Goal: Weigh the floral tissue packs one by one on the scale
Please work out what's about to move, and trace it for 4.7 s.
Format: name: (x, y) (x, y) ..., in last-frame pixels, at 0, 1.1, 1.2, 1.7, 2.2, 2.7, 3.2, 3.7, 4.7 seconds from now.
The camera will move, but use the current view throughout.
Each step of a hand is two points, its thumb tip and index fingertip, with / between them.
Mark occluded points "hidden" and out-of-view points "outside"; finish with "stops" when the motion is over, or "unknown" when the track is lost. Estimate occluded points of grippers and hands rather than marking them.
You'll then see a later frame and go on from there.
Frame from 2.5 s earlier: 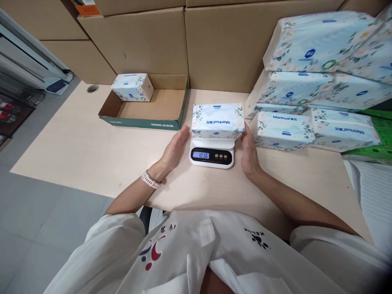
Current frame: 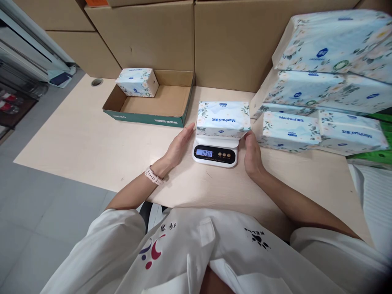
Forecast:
floral tissue pack: (223, 118) (223, 118) (223, 118) (191, 75) (163, 89) (167, 87) (169, 92) (171, 83) (170, 82)
floral tissue pack: (290, 131) (290, 131) (290, 131) (290, 131) (290, 131) (290, 131) (290, 131) (290, 131) (246, 109)

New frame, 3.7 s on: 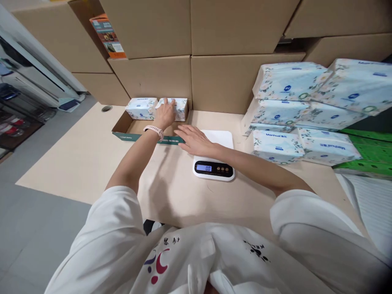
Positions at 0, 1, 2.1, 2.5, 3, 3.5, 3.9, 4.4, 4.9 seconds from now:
floral tissue pack: (276, 146) (237, 129) (220, 137) stops
right hand: (180, 144)/(175, 135) (262, 149)/(265, 129) (256, 150)/(245, 144) (256, 151)/(243, 145) (255, 150)/(242, 146) (256, 150)/(241, 146) (256, 150)/(241, 146) (255, 151)/(241, 146) (256, 146)/(246, 137)

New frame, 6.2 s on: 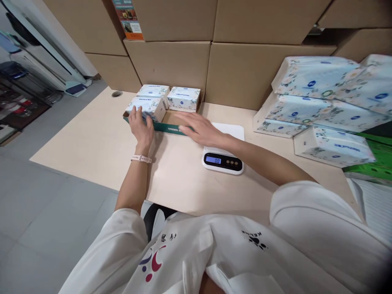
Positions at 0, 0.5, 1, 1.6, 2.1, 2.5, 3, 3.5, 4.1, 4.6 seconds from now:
floral tissue pack: (334, 147) (334, 147) (326, 144) (235, 132) (233, 131) stops
left hand: (147, 117)/(142, 106) (328, 142)/(306, 136) (323, 157)/(295, 136) (226, 141)/(225, 124) (198, 135)/(204, 132) (196, 134)/(206, 135) (194, 132)/(205, 136) (194, 133)/(203, 137) (195, 133)/(204, 138) (215, 129)/(219, 121)

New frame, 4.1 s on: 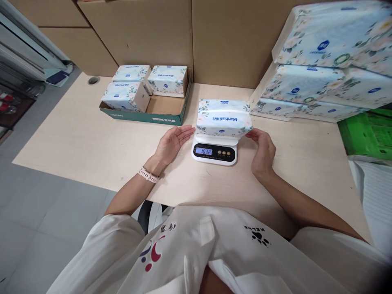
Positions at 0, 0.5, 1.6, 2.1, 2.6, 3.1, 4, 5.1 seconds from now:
floral tissue pack: (224, 118) (220, 117) (159, 97) stops
floral tissue pack: (326, 35) (326, 35) (326, 35) (326, 35) (329, 35) (248, 84) (224, 119) (224, 119)
left hand: (179, 123)/(191, 128) (198, 119)/(206, 107) (180, 111)/(178, 107) (200, 109)/(195, 97) (287, 20)/(296, 67) (228, 105)/(237, 89) (182, 126)/(192, 124) (183, 127)/(193, 127)
right hand: (263, 133)/(249, 130) (251, 121)/(239, 109) (187, 119)/(190, 111) (229, 104)/(231, 89) (358, 56)/(351, 49) (289, 84)/(281, 88) (265, 123)/(247, 123) (269, 122)/(245, 125)

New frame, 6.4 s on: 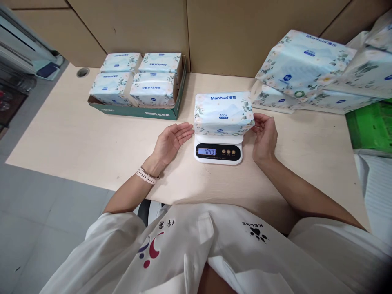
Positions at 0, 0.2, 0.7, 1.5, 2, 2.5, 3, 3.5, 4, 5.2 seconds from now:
floral tissue pack: (224, 113) (224, 113) (224, 113) (224, 113) (191, 75) (109, 54) (106, 47) stops
floral tissue pack: (303, 64) (303, 64) (303, 64) (303, 64) (303, 64) (303, 64) (303, 64) (289, 67) (224, 111) (224, 111)
left hand: (178, 123)/(189, 125) (177, 123)/(188, 125) (178, 124)/(188, 125) (186, 123)/(191, 114) (162, 94)/(164, 66) (89, 36)/(84, 30) outside (259, 52)/(273, 53) (192, 120)/(196, 107) (181, 120)/(191, 116)
right hand: (270, 117)/(252, 116) (268, 117)/(252, 115) (267, 117)/(252, 116) (266, 118)/(253, 111) (213, 100)/(223, 60) (108, 55)/(112, 42) (297, 83)/(326, 38) (297, 95)/(309, 73) (255, 132)/(254, 112) unknown

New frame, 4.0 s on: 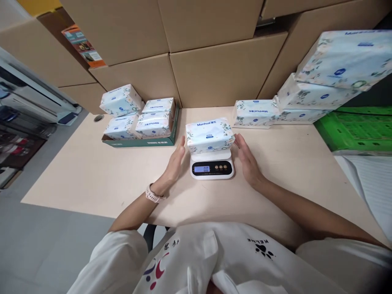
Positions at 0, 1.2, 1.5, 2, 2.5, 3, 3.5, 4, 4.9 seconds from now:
floral tissue pack: (209, 136) (209, 136) (209, 136) (209, 136) (209, 136) (209, 136) (191, 116) (154, 97) (154, 97)
left hand: (185, 145)/(189, 134) (177, 145)/(186, 141) (178, 145)/(187, 141) (178, 145)/(187, 141) (179, 146)/(186, 142) (176, 145)/(180, 148) (171, 128)/(181, 117) (139, 93)/(144, 94) (236, 104)/(247, 104)

